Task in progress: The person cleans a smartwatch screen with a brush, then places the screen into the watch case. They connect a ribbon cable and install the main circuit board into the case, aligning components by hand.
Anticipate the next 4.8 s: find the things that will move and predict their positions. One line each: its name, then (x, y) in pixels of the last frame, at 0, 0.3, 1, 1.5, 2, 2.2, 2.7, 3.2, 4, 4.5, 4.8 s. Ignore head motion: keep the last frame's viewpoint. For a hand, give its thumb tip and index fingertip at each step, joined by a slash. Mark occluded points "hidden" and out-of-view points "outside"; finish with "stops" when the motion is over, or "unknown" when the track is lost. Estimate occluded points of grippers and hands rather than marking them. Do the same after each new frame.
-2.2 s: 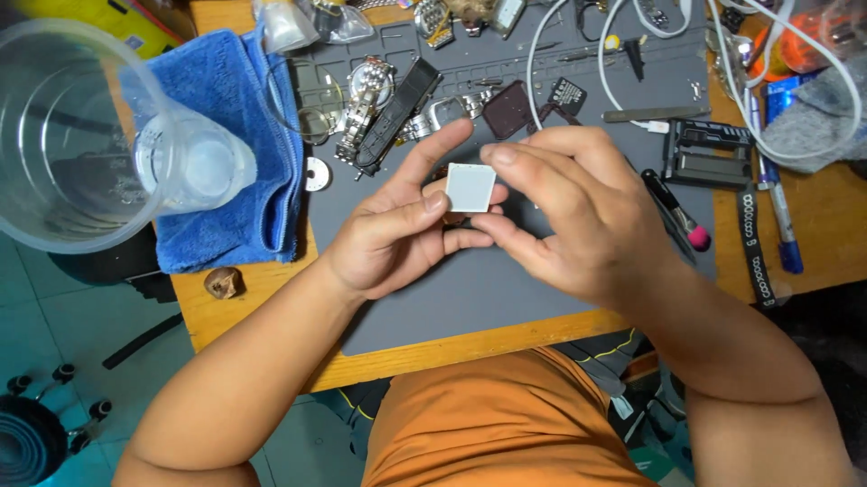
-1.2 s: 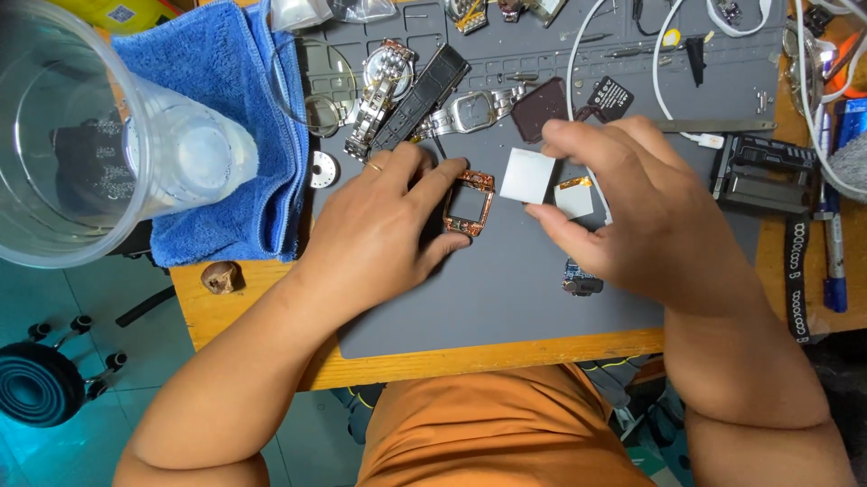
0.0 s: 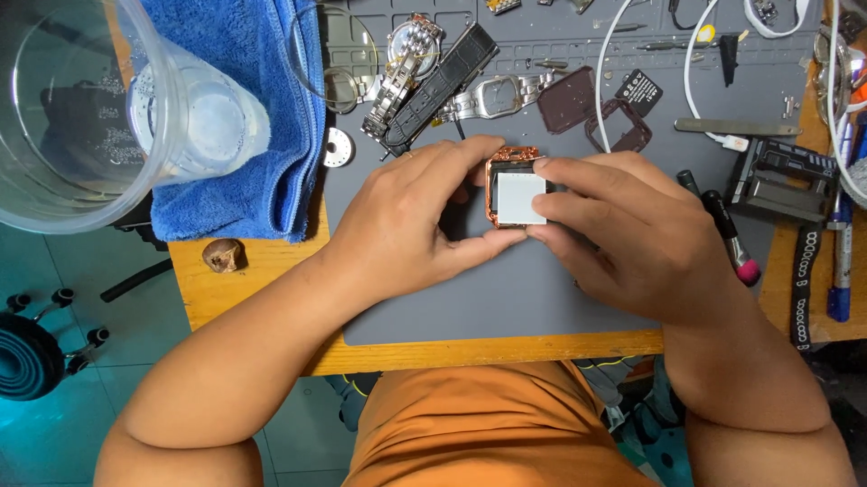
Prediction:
copper smartwatch case: (512, 187) (514, 187) (516, 185) (518, 188) (518, 189) (517, 190) (517, 191) (516, 190) (527, 200) (526, 198) (531, 203)
left hand: (518, 233)/(507, 153) (521, 235)/(510, 153) (524, 235)/(503, 148) (524, 234)/(506, 150) (526, 237)/(506, 150) (524, 239)/(505, 148) (527, 238)/(505, 155) (526, 235)/(504, 152) (533, 249)/(518, 162) (530, 254)/(513, 153) (534, 259)/(517, 162)
right hand: (539, 230)/(546, 206) (542, 224)/(544, 205) (552, 219)/(544, 207) (549, 225)/(542, 214) (551, 218)/(548, 212) (550, 216)/(548, 211) (550, 222)/(546, 213) (557, 224)/(541, 206) (557, 239)/(556, 195) (571, 222)/(579, 181) (563, 241)/(586, 180)

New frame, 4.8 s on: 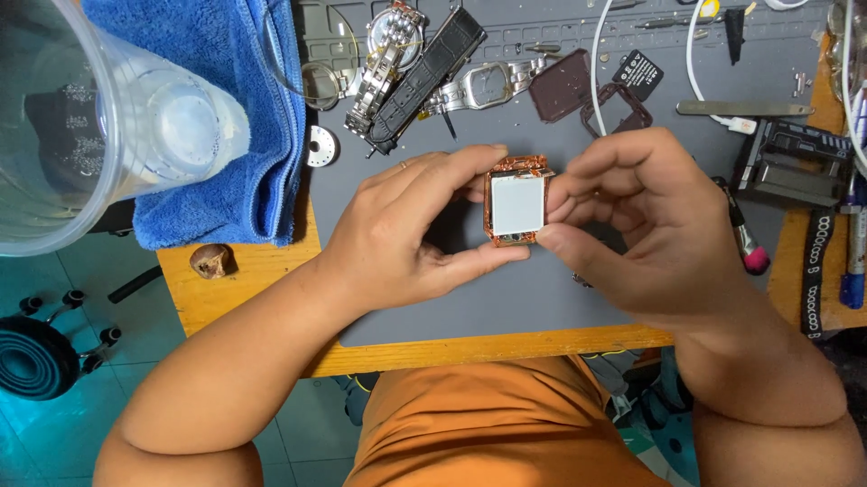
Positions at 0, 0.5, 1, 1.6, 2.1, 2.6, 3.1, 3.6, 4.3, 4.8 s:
copper smartwatch case: (518, 200) (520, 206) (521, 210) (524, 220) (532, 221) (481, 141) (482, 153) (505, 172) (537, 205) (535, 215)
square white-backed watch screen: (518, 204) (522, 210) (521, 210) (523, 220) (531, 222) (505, 185) (482, 153) (503, 172) (539, 205) (535, 214)
left hand: (523, 259)/(500, 157) (529, 259)/(506, 167) (528, 260)/(509, 169) (534, 273)/(516, 180) (539, 273)/(533, 209) (448, 162)/(470, 152) (433, 132)/(511, 146) (455, 154)/(520, 156) (494, 212)/(494, 232) (487, 209)/(530, 207)
right hand: (553, 238)/(576, 173) (541, 236)/(570, 189) (534, 229)/(575, 184) (536, 212)/(584, 164) (538, 213)/(588, 161) (619, 188)/(656, 111) (514, 207)/(566, 125) (516, 195)/(561, 135) (518, 238)/(597, 166) (513, 232)/(594, 200)

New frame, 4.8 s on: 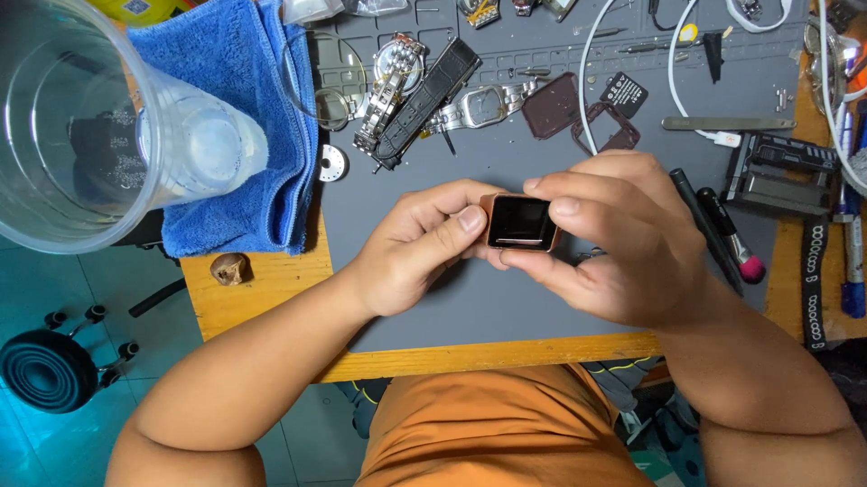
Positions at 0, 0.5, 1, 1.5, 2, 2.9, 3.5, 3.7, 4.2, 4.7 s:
copper smartwatch case: (520, 222) (513, 218) (504, 215) (601, 158) (533, 207) (509, 219) (515, 215) (512, 214) (500, 212) (488, 222)
square white-backed watch screen: (520, 221) (515, 218) (502, 202) (500, 199) (479, 208) (433, 219) (470, 199) (479, 188) (496, 210) (488, 221)
left hand: (477, 216)/(518, 216) (465, 193)/(511, 178) (464, 192)/(517, 180) (464, 196)/(506, 170) (473, 197)/(506, 184) (453, 179)/(487, 216) (455, 177)/(492, 164) (459, 177)/(498, 161) (456, 195)/(497, 153) (450, 196)/(489, 149)
right hand: (503, 238)/(565, 205) (500, 240)/(550, 202) (480, 243)/(538, 208) (582, 194)/(686, 136) (514, 237)/(582, 190) (493, 248)/(539, 207) (500, 244)/(550, 201) (499, 243)/(543, 198) (493, 236)/(522, 189) (488, 244)/(506, 190)

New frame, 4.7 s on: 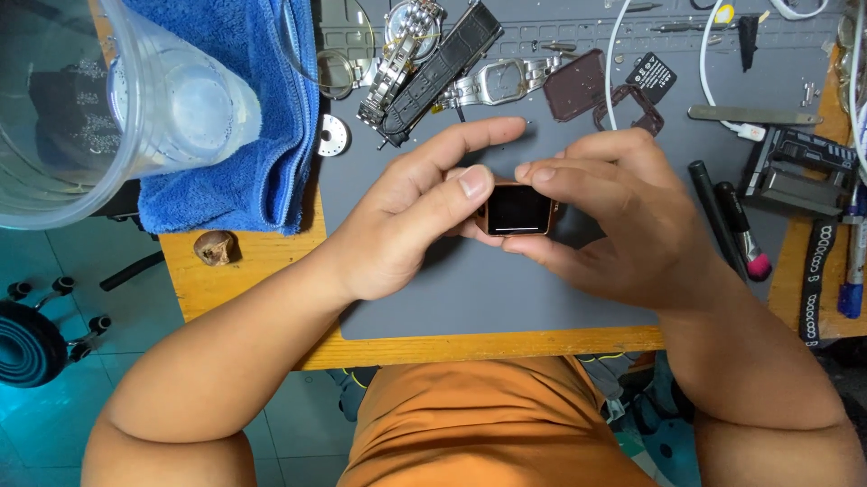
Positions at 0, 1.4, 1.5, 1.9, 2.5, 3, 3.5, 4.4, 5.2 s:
copper smartwatch case: (516, 210) (536, 191) (536, 191) (529, 162) (560, 190) (523, 197) (516, 198) (500, 166) (504, 166)
square white-backed watch screen: (516, 208) (538, 191) (538, 191) (544, 190) (554, 190) (519, 192) (512, 194) (497, 162) (502, 166)
small blue circuit board: (607, 269) (607, 269) (607, 269) (607, 269) (607, 269) (607, 269) (607, 269) (607, 269) (620, 282)
left hand: (482, 179)/(519, 128) (496, 194)/(537, 176) (502, 201)/(536, 178) (499, 194)/(523, 159) (537, 256)/(550, 202) (518, 206)/(529, 177) (514, 213)/(519, 184) (501, 165)/(495, 160) (503, 172)/(498, 156)
right hand: (510, 233)/(542, 175) (525, 212)/(568, 160) (526, 212)/(571, 159) (539, 219)/(631, 151) (567, 204)/(553, 179) (539, 203)/(552, 153) (541, 218)/(539, 202) (808, 226)/(769, 214) (610, 306)/(627, 287)

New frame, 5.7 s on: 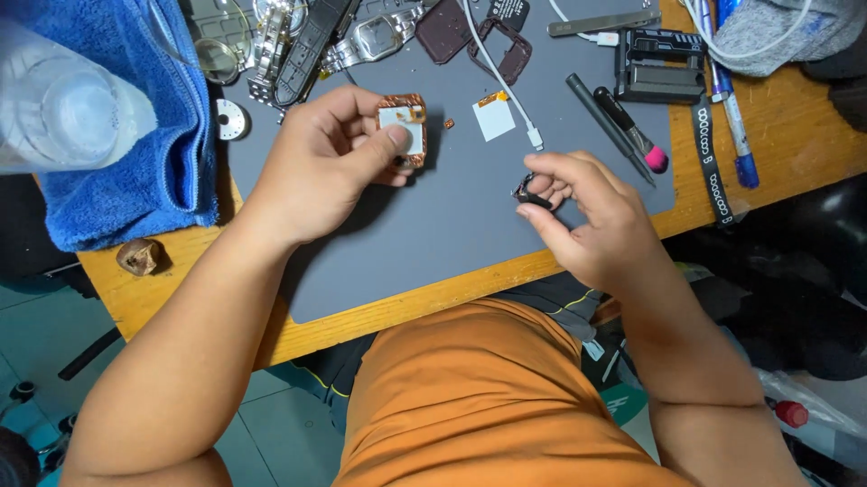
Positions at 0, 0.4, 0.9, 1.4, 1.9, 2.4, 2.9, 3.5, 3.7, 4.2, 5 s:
copper smartwatch case: (401, 131) (401, 116) (397, 108) (396, 108) (387, 95) (388, 93) (405, 92) (404, 110) stops
square white-backed watch screen: (400, 131) (400, 116) (396, 108) (396, 109) (387, 97) (386, 94) (394, 91) hidden hidden hidden hidden
white pad with orange ribbon cable: (493, 116) (493, 116) (493, 116) (487, 116) (451, 80) (458, 102) (429, 121) (417, 122) stops
small blue circuit board: (531, 193) (480, 186) stops
left hand: (403, 133)/(403, 124) (398, 125)/(401, 113) (386, 116)/(400, 102) (380, 110)/(396, 107) (373, 97)/(383, 99) (378, 97)/(385, 100) (406, 129)/(410, 82) (404, 121)/(406, 99) (398, 119)/(406, 92) stops
right hand: (525, 206)/(528, 163) (508, 197)/(487, 169) (502, 111)/(522, 72) (493, 97)/(498, 90) (446, 70)/(436, 94) (455, 67)/(454, 46) (427, 79)/(432, 82) (419, 89)/(422, 79) (425, 85)/(424, 81) (417, 106)/(428, 70) (430, 85)/(428, 79)

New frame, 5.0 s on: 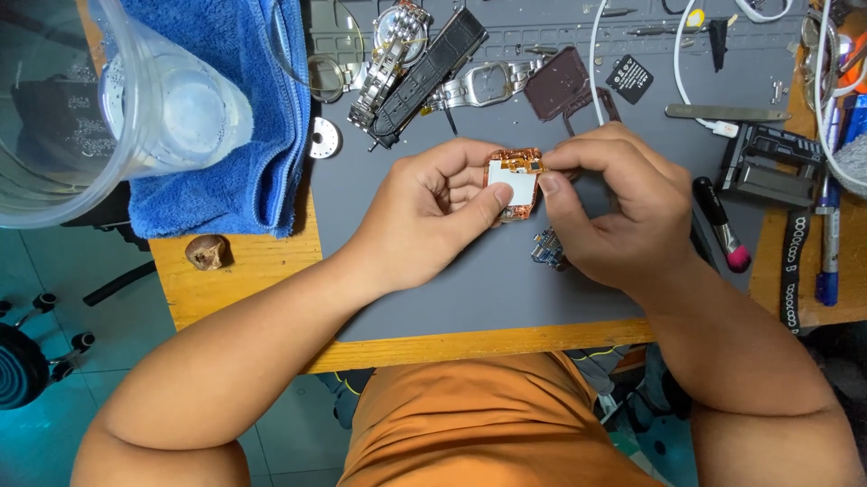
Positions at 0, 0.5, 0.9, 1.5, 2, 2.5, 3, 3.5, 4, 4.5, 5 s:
copper smartwatch case: (512, 184) (505, 181) (501, 172) (497, 172) (494, 161) (496, 154) (503, 166) (500, 165) stops
white pad with orange ribbon cable: (513, 184) (505, 181) (502, 172) (498, 172) (494, 159) (494, 154) (497, 165) (493, 165) (494, 165) (487, 161) (487, 162)
small blue circuit board: (549, 249) (549, 249) (549, 249) (582, 236) (585, 156) (523, 190) (522, 192) (519, 192) (520, 190) stops
left hand: (506, 194)/(518, 163) (500, 184)/(503, 177) (497, 178)/(497, 170) (494, 176)/(494, 169) (488, 168)/(487, 156) (493, 170)/(488, 161) (490, 188)/(496, 163) (486, 192)/(493, 162) (489, 194)/(496, 164) (492, 188)/(494, 166) (490, 185)/(496, 168)
right hand: (552, 169)/(550, 160) (603, 164)/(608, 143) (562, 284)/(582, 239) (576, 267)/(616, 232) (593, 192)/(641, 129) (521, 218)/(568, 169) (511, 226)/(567, 172) (506, 229)/(563, 179) (508, 229)/(563, 181) (508, 228)/(560, 181) (507, 223)/(558, 176)

